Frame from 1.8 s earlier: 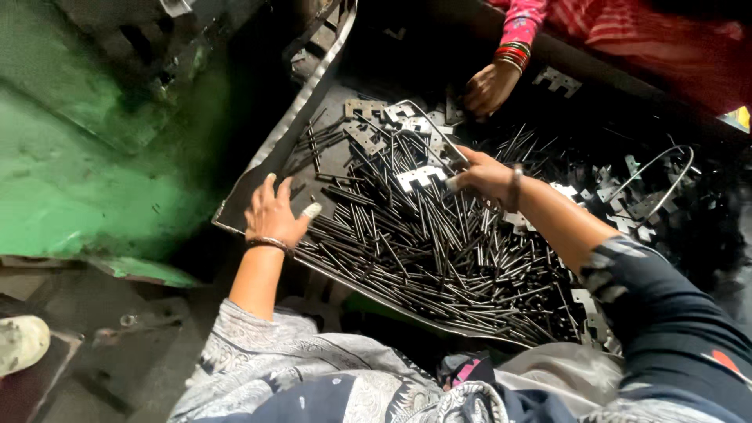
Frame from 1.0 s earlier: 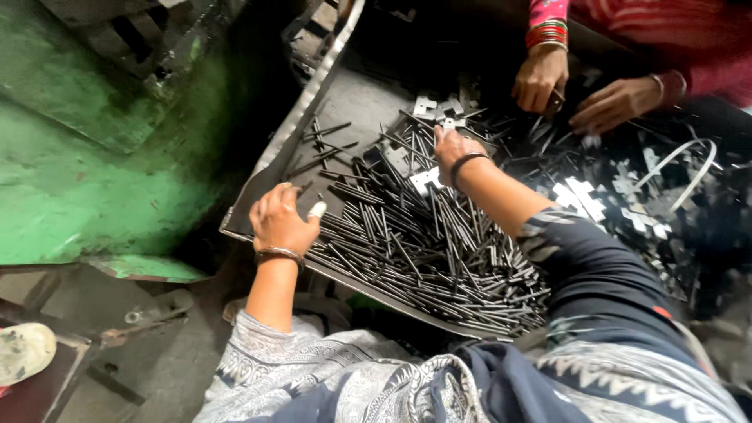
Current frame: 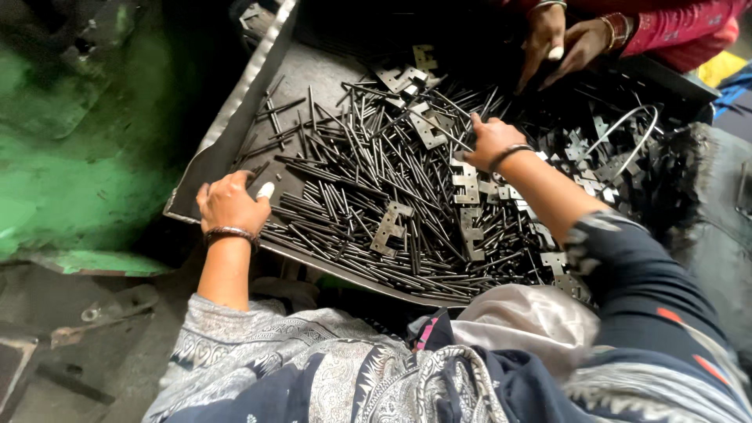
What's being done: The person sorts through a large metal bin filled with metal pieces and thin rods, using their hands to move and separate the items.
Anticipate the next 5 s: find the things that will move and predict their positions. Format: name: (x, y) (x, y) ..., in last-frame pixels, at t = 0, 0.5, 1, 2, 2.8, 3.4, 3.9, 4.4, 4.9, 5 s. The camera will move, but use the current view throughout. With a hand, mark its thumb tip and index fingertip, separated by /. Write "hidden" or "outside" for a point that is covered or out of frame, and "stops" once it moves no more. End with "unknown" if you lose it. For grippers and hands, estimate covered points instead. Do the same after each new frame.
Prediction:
U-shaped wire rake: (441, 118) (484, 208) (411, 133) (497, 229) (300, 170) stops
notched steel hinge plate: (391, 227) (391, 227) (391, 227) (377, 214) (503, 255) (523, 271) (480, 241) (466, 220) (506, 226) (543, 238)
notched steel hinge plate: hidden hidden hidden hidden hidden (579, 237) (581, 269) (592, 249) (597, 230) (615, 247)
left hand: (262, 196)/(252, 176) (261, 195)/(252, 176) (353, 237)/(344, 213) (398, 235)/(361, 196) (423, 253)/(431, 226) (421, 243)/(423, 208) (418, 202)/(433, 186) (431, 200)/(438, 194) (451, 183)/(462, 175) (465, 187)/(486, 185)
right hand: (461, 161)/(474, 115) (535, 242)/(516, 196) (453, 176)/(447, 121) (557, 277)/(534, 217) (504, 190)/(510, 162) (571, 222)/(569, 209) (562, 264)/(556, 228) (556, 244)/(560, 221) (549, 223)/(549, 200) (519, 228)/(521, 202)

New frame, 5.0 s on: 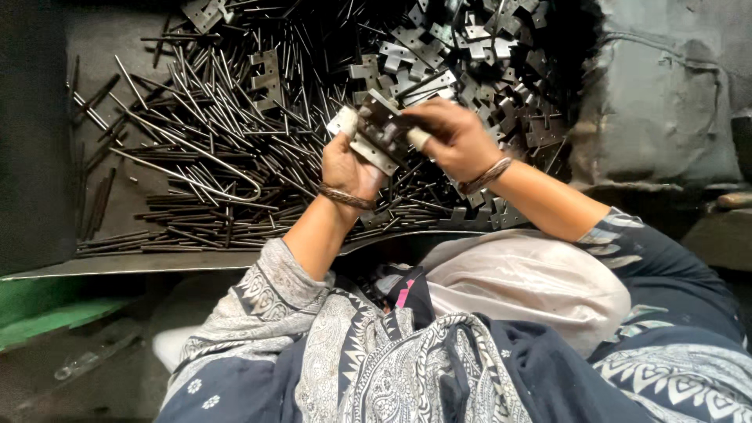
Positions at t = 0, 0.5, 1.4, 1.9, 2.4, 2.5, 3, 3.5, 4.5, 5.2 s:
notched steel hinge plate: (364, 141) (637, 32) (648, 55) (648, 55) (648, 55) (648, 55) hidden hidden hidden hidden
notched steel hinge plate: (385, 118) (638, 31) (648, 55) (648, 55) (648, 55) (648, 55) hidden hidden hidden hidden
notched steel hinge plate: (375, 137) (373, 127) (341, 164) (322, 108) (338, 122) (358, 124) (565, 20) (596, 35) (651, 62) (651, 62)
notched steel hinge plate: hidden hidden (474, 145) (481, 100) (451, 77) (415, 83) (564, 21) (594, 35) (651, 62) (651, 62)
notched steel hinge plate: (364, 201) (364, 201) (364, 201) (364, 201) (364, 201) (364, 201) (364, 201) (375, 198) (373, 201) (387, 119)
notched steel hinge plate: hidden hidden hidden (435, 133) (435, 133) (435, 133) (435, 133) (435, 133) (449, 126) (398, 111)
left hand: (348, 121)/(369, 109) (388, 149)/(363, 114) (332, 141)/(355, 140) (341, 128)/(331, 110) (351, 101)/(352, 89) (359, 104)/(365, 91) (381, 184)/(361, 138) (360, 201)/(345, 176) (367, 201)/(373, 198) (374, 123)/(395, 120)
right hand: (414, 142)/(404, 114) (626, 56)/(641, 19) (489, 156)/(490, 135) (497, 119)/(500, 86) (463, 106)/(463, 74) (436, 111)/(433, 78) (581, 55)/(595, 12) (634, 71)/(656, 24) (469, 134)/(452, 123) (423, 137)/(399, 95)

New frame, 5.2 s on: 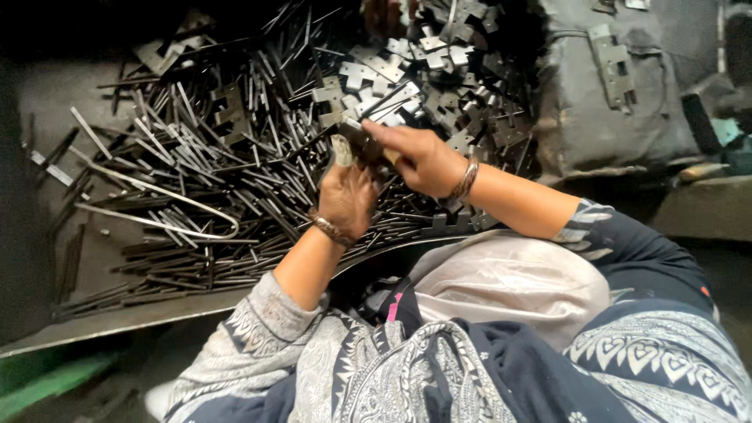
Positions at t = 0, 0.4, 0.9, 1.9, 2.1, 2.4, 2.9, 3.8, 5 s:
notched steel hinge plate: (356, 147) (558, 34) (666, 58) (632, 97) (632, 97) (632, 97) (632, 97) hidden hidden
notched steel hinge plate: (367, 139) (559, 33) (667, 58) (632, 97) (632, 97) (632, 97) (632, 97) hidden hidden
notched steel hinge plate: (349, 161) (348, 159) (342, 189) (341, 214) (325, 220) (319, 221) (274, 178) (602, 24) hidden
notched steel hinge plate: hidden hidden hidden (451, 128) (448, 136) (452, 148) (395, 115) (602, 24) hidden
notched steel hinge plate: (230, 113) (230, 113) (230, 113) (230, 113) (230, 113) (230, 113) (230, 113) (231, 101) (272, 157)
left hand: (347, 147)/(367, 140) (341, 186)/(321, 165) (335, 198)/(346, 182) (339, 214)/(341, 209) (335, 217)/(335, 215) (330, 227)/(326, 210) (282, 151)/(287, 144) (271, 135)/(231, 123) (281, 174)/(282, 159)
right hand: (396, 157)/(368, 118) (563, 56)/(578, 20) (682, 74)/(697, 44) (469, 136)/(460, 124) (464, 140)/(466, 135) (464, 157)/(457, 129) (417, 129)/(402, 102) (599, 60)/(611, 10) (445, 108)/(447, 86)

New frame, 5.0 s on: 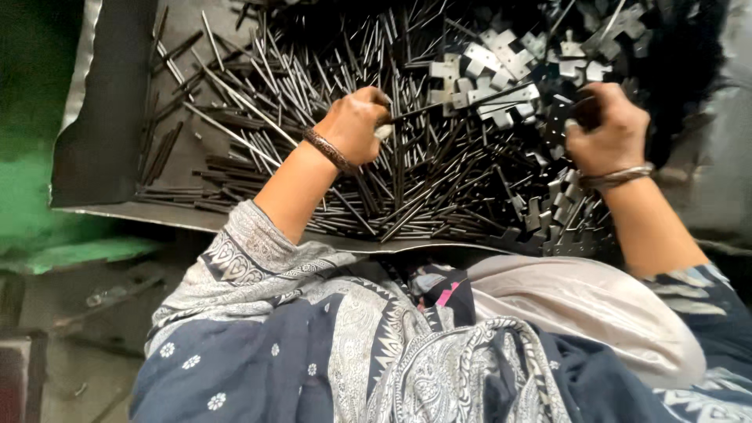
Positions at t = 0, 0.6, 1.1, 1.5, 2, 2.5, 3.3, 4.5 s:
U-shaped wire rake: (241, 129) (241, 129) (241, 129) (241, 129) (241, 129) (241, 129) (254, 134) (221, 221)
notched steel hinge plate: (378, 115) (264, 148) (381, 221) (400, 162) (567, 91) hidden hidden hidden
notched steel hinge plate: (584, 112) (523, 187) (521, 165) (476, 114) (534, 93) hidden hidden hidden
left hand: (377, 135)/(382, 121) (277, 125)/(296, 99) (368, 219)/(382, 212) (370, 124)/(406, 108) (416, 184)/(419, 139) (133, 159)/(70, 128) (168, 160)/(138, 145) (48, 147)/outside
right hand: (567, 123)/(581, 101) (546, 187)/(542, 164) (551, 168)/(554, 141) (489, 152)/(482, 115) (561, 128)/(558, 89) unknown

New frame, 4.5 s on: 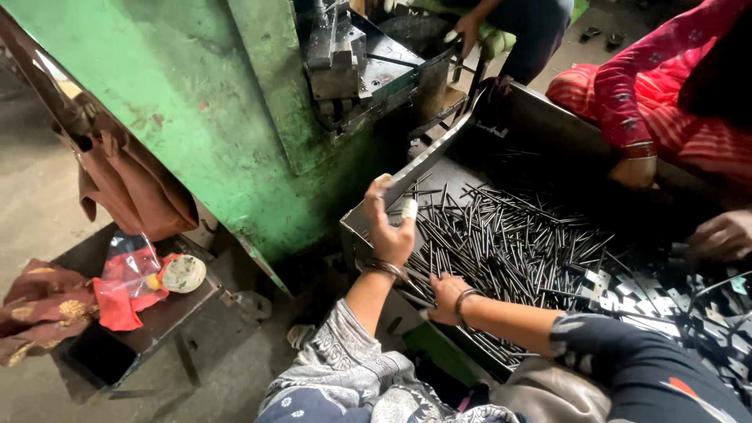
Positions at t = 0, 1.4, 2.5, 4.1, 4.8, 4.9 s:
left hand: (408, 203)/(390, 184) (588, 347)/(591, 323) (599, 341)/(611, 312) (468, 282)/(472, 269) (439, 266)/(458, 249) (439, 268)/(461, 254)
right hand: (426, 311)/(435, 272) (492, 339)/(474, 323) (512, 334)/(491, 317) unknown

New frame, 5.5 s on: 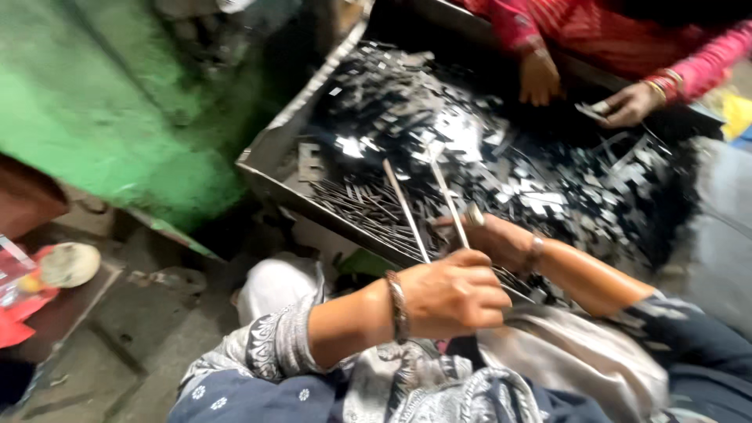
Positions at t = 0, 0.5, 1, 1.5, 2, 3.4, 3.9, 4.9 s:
U-shaped wire rake: (429, 211) (469, 217) (505, 131) (474, 108) (461, 124) (437, 166) (409, 170) (409, 170)
left hand: (474, 316)/(476, 317) (514, 338)/(517, 336) (348, 186)/(353, 158) (344, 183)/(347, 168) (350, 182)/(352, 167) (412, 226)/(418, 215) (446, 238)/(453, 210) (515, 162)/(528, 163)
right hand: (471, 233)/(438, 228) (475, 248)/(471, 213) (510, 165)/(503, 163) (469, 132)/(481, 142) (461, 154)/(479, 146) (461, 209)/(463, 170) (597, 221)/(603, 203) (619, 279)/(592, 261)

